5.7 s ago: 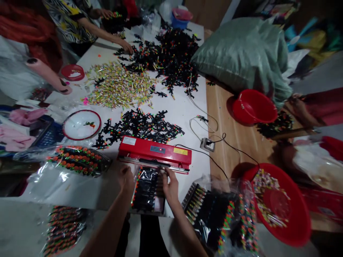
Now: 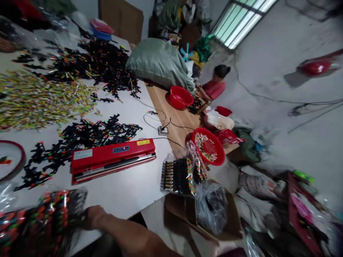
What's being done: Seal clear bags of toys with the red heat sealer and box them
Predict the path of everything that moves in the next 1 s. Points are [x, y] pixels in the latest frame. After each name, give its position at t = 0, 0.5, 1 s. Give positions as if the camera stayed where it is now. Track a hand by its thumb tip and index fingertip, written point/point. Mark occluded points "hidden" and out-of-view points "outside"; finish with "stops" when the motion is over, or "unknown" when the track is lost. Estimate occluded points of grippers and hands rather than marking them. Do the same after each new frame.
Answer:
clear bag of black toys with orange and green tips: [178, 176] [178, 176] [178, 185]
right hand: [71, 227]/[86, 221] [195, 145]/[199, 144] [185, 161]/[185, 164]

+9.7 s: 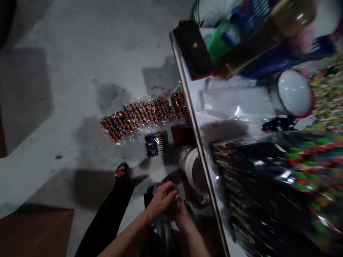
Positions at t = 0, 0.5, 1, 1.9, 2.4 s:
clear bag of black and gold toys: [154, 145] [154, 146] [155, 148] [215, 254] hidden
left hand: [178, 195]/[179, 198] [145, 143]/[141, 143] [146, 147]/[148, 149] unknown

